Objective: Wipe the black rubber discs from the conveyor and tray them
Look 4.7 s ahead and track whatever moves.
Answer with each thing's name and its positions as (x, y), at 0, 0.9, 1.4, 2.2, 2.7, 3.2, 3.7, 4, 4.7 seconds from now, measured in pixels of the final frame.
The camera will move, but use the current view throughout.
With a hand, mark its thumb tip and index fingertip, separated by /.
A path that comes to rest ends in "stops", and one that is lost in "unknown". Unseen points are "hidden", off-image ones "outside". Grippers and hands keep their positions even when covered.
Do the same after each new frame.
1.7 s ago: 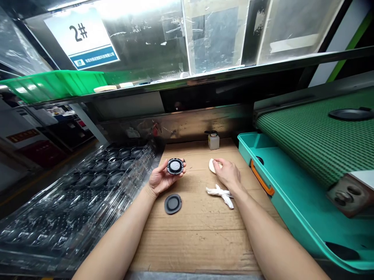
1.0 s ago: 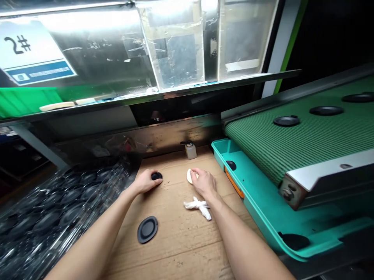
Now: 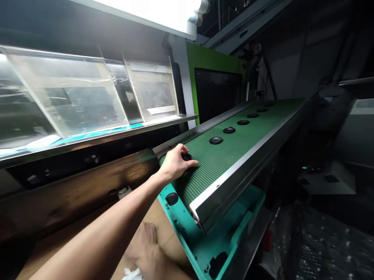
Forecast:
white round wiping pad: (101, 252) outside (68, 274) outside outside outside outside outside outside
black rubber disc: (186, 156) outside outside outside outside outside outside outside outside
left hand: (197, 162)/(187, 152) outside outside outside outside outside outside outside outside
right hand: (123, 235)/(123, 232) outside/(72, 268) outside/(78, 267) outside outside outside outside outside outside

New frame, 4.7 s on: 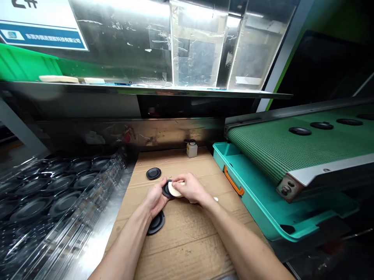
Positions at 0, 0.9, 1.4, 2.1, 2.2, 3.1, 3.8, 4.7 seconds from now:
white round wiping pad: (175, 189) (172, 177) (173, 176) (191, 172) (192, 174) stops
black rubber disc: (168, 189) (168, 187) (169, 187) (162, 182) (163, 184) (164, 182) (165, 183) (176, 184)
left hand: (167, 179)/(174, 179) (166, 179)/(173, 178) (165, 178)/(172, 176) (158, 175)/(166, 173) (158, 175)/(166, 172) (159, 178)/(170, 174) (158, 177)/(168, 175) (184, 192)/(165, 167)
right hand: (173, 186)/(171, 186) (172, 180)/(173, 175) (170, 181)/(173, 172) (192, 170)/(193, 165) (194, 170)/(196, 167) (193, 173)/(195, 173) stops

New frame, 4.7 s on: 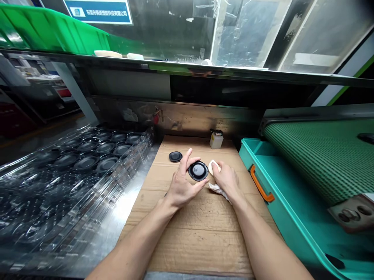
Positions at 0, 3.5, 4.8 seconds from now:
white round wiping pad: (212, 167) hidden (185, 170)
black rubber disc: (367, 138) (324, 127) (192, 165)
left hand: (205, 180)/(190, 151) (338, 131)/(335, 124) (184, 159)/(197, 158)

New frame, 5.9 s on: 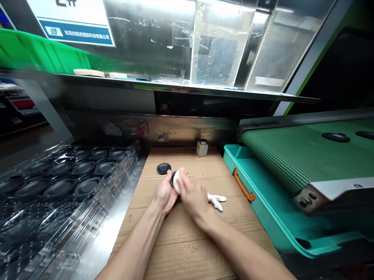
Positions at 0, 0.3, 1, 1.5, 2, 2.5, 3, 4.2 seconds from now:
white round wiping pad: (177, 181) (190, 170) (187, 181) (188, 192) (187, 177) (187, 171) (190, 166) (185, 169)
black rubber disc: (174, 179) (176, 177) (180, 179) (183, 182) (183, 182) (183, 181) (183, 180) (179, 179)
left hand: (171, 170)/(182, 170) (169, 170)/(179, 169) (178, 171)/(185, 172) (180, 173)/(188, 174) (177, 173)/(187, 172) stops
right hand: (181, 178)/(183, 168) (192, 168)/(195, 161) (187, 178)/(184, 177) (188, 185)/(184, 186) (187, 176)/(185, 172) (186, 175)/(187, 166) (192, 168)/(193, 162) (185, 175)/(187, 163)

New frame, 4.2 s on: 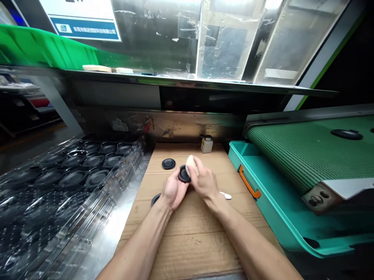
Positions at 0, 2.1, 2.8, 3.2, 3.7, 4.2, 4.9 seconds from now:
white round wiping pad: (190, 165) hidden (181, 176) (197, 165) (205, 173) stops
black rubber disc: (184, 174) (185, 180) (189, 171) (185, 175) (183, 172) (179, 169) (193, 178)
left hand: (182, 168)/(190, 164) (185, 168)/(194, 166) (181, 167)/(190, 164) (181, 168)/(189, 165) (174, 166)/(183, 162) (169, 161)/(183, 161) (203, 184)/(183, 158)

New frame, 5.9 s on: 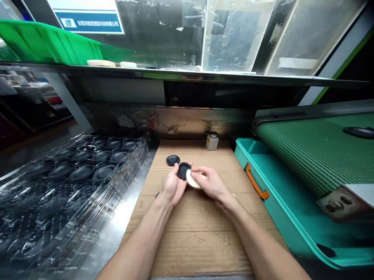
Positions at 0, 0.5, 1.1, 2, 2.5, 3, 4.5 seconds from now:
white round wiping pad: (192, 179) (188, 172) (218, 162) (221, 161) hidden hidden (195, 166)
black rubber disc: (184, 170) (184, 170) (168, 158) (177, 157) hidden hidden (168, 159)
black rubber disc: hidden hidden (252, 163) (252, 163) (252, 163) hidden (191, 167)
left hand: (181, 164)/(189, 162) (183, 164)/(192, 162) (177, 151)/(173, 151) (185, 164)/(179, 153) (277, 163)/(271, 157) (277, 147)/(269, 147) (183, 158)/(190, 166)
right hand: (194, 171)/(190, 170) (193, 168)/(191, 163) (222, 160)/(220, 158) (224, 159)/(222, 158) (226, 161)/(223, 162) (228, 161)/(225, 162) (199, 165)/(198, 158)

